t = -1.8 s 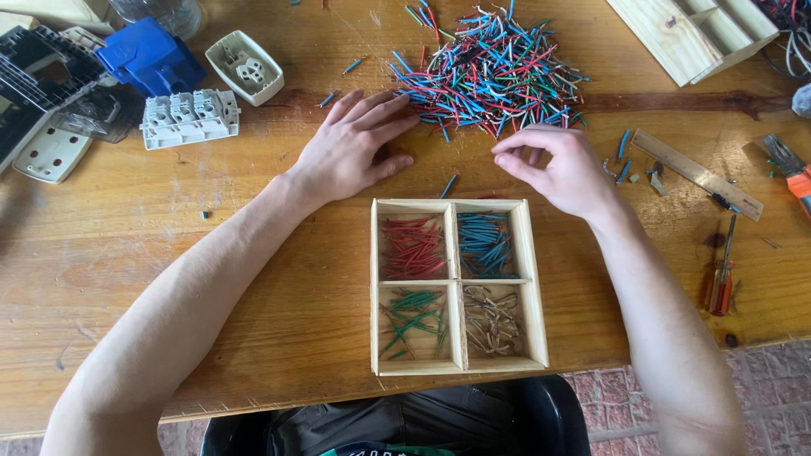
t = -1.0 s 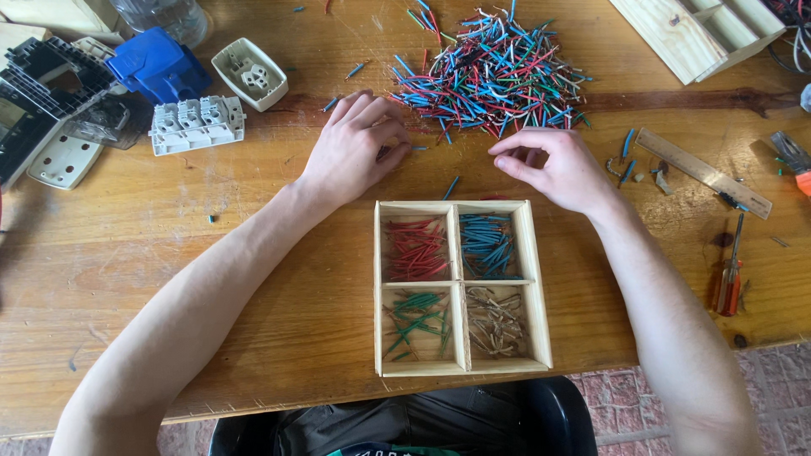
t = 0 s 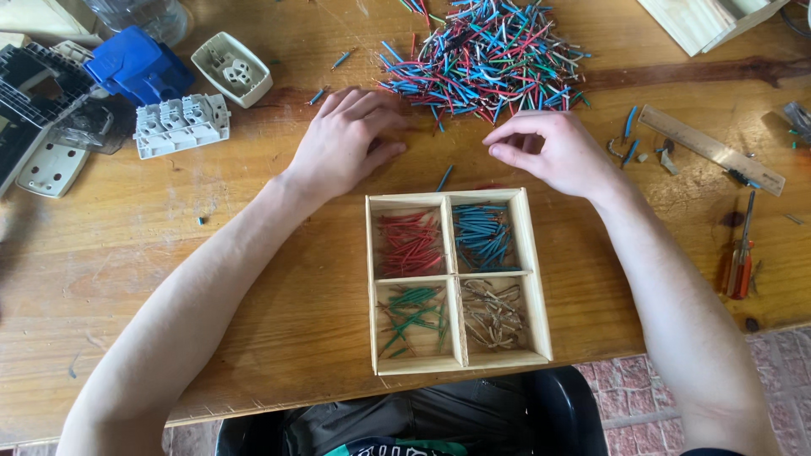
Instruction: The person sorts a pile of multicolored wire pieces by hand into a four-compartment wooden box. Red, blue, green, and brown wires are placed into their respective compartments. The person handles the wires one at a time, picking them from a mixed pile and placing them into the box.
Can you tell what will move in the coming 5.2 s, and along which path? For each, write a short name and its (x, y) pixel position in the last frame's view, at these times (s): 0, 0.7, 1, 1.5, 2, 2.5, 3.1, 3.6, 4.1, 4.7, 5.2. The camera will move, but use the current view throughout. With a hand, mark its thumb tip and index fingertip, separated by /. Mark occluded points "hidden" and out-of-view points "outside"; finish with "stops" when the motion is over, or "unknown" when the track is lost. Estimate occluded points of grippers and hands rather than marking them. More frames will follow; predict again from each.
blue wire: hidden hidden hidden hidden hidden (522, 117) (524, 108) (491, 206) (483, 214) hidden hidden
blue wire: hidden hidden hidden hidden hidden hidden (491, 138) (491, 138) (491, 138) (493, 130) (506, 131)
left hand: (406, 149)/(400, 125) (424, 197)/(423, 193) (414, 187)/(415, 194) (407, 151)/(416, 134) (404, 142)/(404, 127) (390, 137)/(392, 125) (390, 139)/(392, 124) (389, 138)/(389, 125) (389, 138)/(390, 125) (390, 140)/(391, 127) (391, 142)/(394, 113)
right hand: (492, 149)/(486, 142) (489, 153)/(485, 147) (491, 153)/(486, 147) (504, 135)/(497, 120) (500, 131)/(514, 124) (543, 125)/(543, 124) (550, 107)/(546, 108) (516, 202)/(514, 197) (507, 215)/(511, 210) (500, 156)/(494, 152) (521, 148)/(521, 123)

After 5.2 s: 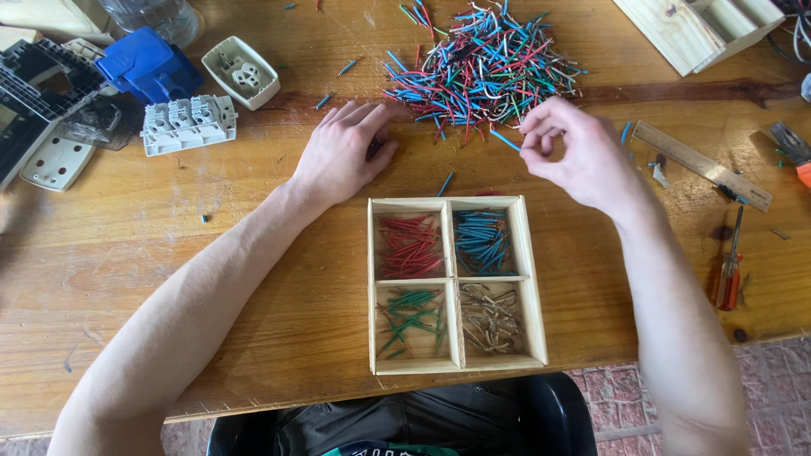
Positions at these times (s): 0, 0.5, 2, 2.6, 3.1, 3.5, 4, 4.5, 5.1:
blue wire: (507, 141) (475, 233) hidden hidden hidden hidden hidden hidden hidden
red wire: hidden (518, 143) (518, 143) (520, 147) (451, 199) hidden hidden hidden hidden
left hand: (395, 147)/(399, 119) (391, 143)/(403, 119) (396, 149)/(398, 130) (397, 149)/(398, 134) (400, 147)/(399, 133) (398, 148)/(399, 133) (421, 168)/(426, 134) (413, 163)/(413, 137) (412, 162)/(413, 136)
right hand: (521, 157)/(522, 133) (499, 237)/(491, 232) (504, 171)/(496, 170) (528, 149)/(522, 147) (463, 202)/(455, 199) (477, 192)/(464, 188) (484, 156)/(468, 137) (493, 149)/(484, 143) (519, 135)/(507, 131)

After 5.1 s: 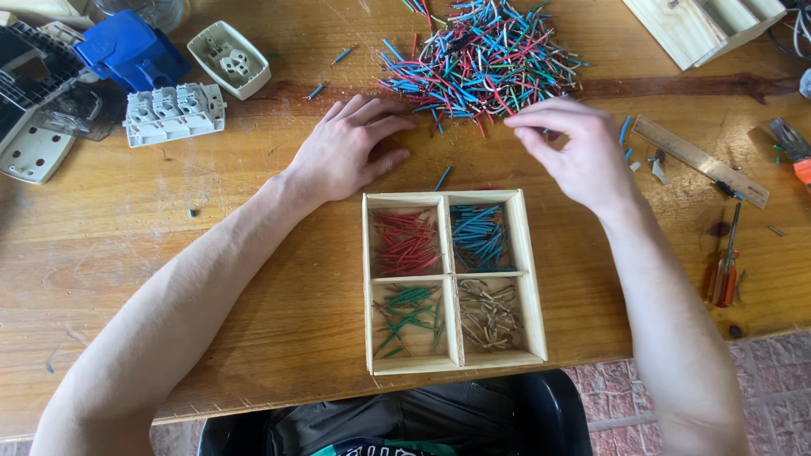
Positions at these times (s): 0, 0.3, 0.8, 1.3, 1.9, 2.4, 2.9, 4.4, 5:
red wire: (509, 113) (470, 152) (406, 221) (401, 210) (393, 211) hidden hidden hidden hidden
left hand: (408, 155)/(409, 129) (406, 155)/(409, 130) (407, 155)/(410, 128) (407, 154)/(409, 128) (407, 153)/(408, 129) (406, 154)/(413, 125) (408, 154)/(415, 125) (378, 132)/(395, 105) (429, 214)/(409, 180)
right hand: (518, 129)/(506, 124) (501, 155)/(488, 142) (431, 222)/(425, 227) (423, 209)/(416, 212) (419, 209)/(415, 213) (413, 234)/(393, 223) (424, 233)/(402, 230) (506, 115)/(495, 122) (512, 113)/(502, 117)

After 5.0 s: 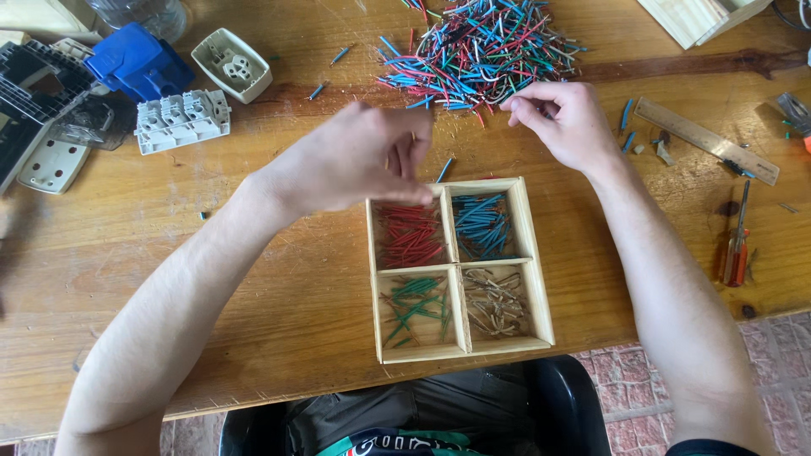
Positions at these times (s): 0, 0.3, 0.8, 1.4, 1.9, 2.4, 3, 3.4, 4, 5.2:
red wire: (480, 118) (477, 116) (481, 115) (410, 209) hidden hidden hidden hidden hidden hidden
blue wire: (421, 103) (421, 103) (421, 103) (421, 103) (422, 104) (414, 118) (481, 177) (487, 213) hidden hidden
left hand: (430, 205)/(409, 172) (414, 137)/(417, 121) (407, 139)/(407, 118) (407, 137)/(407, 119) (412, 145)/(422, 108) (403, 134)/(405, 128) (472, 187)/(472, 173) (485, 216)/(480, 203) (430, 159)/(425, 125) (405, 121)/(423, 107)
right hand: (510, 103)/(501, 107) (490, 135)/(482, 124) (491, 126)/(499, 129) (426, 209)/(431, 202) (495, 128)/(498, 141) (504, 118)/(505, 131) (506, 118)/(506, 130) (501, 121)/(503, 134) (501, 128)/(496, 127) (504, 128)/(500, 129)

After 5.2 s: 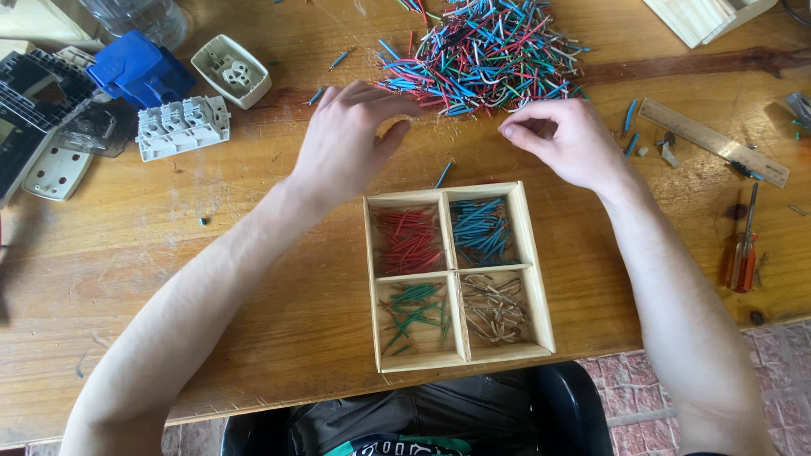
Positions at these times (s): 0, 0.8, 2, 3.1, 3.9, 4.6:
left hand: (403, 125)/(421, 110) (431, 159)/(431, 103) (432, 155)/(444, 108) (416, 104)/(412, 78) (435, 115)/(433, 103) (442, 154)/(443, 141)
right hand: (504, 131)/(500, 131) (505, 131)/(498, 134) (494, 142)/(488, 140) (495, 127)/(488, 124) (467, 158)/(466, 151) (484, 122)/(480, 116)

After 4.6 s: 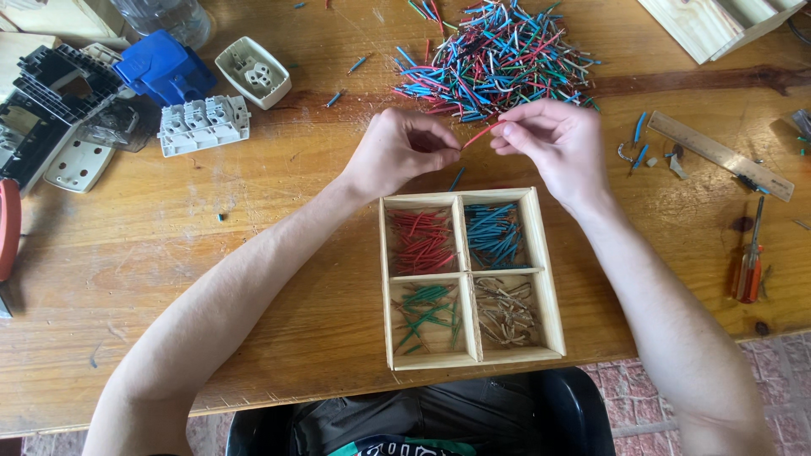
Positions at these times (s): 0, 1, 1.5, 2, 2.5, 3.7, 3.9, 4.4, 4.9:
bent red wire: (480, 134) (475, 145) (471, 155) (476, 145) (465, 161) hidden hidden hidden hidden
long red wire: hidden hidden hidden hidden hidden hidden hidden (437, 127) (436, 160)
left hand: (458, 159)/(459, 146) (459, 146)/(464, 135) (464, 155)/(471, 142) (461, 146)/(462, 135) (444, 165)/(452, 152) (440, 187)/(437, 182) (425, 146)/(440, 119) (422, 149)/(415, 141) (412, 152)/(409, 141)
right hand: (499, 130)/(496, 124) (484, 166)/(480, 157) (480, 173)/(472, 163) (481, 164)/(475, 147) (500, 143)/(492, 128) (502, 143)/(495, 138) (498, 147)/(487, 137) stops

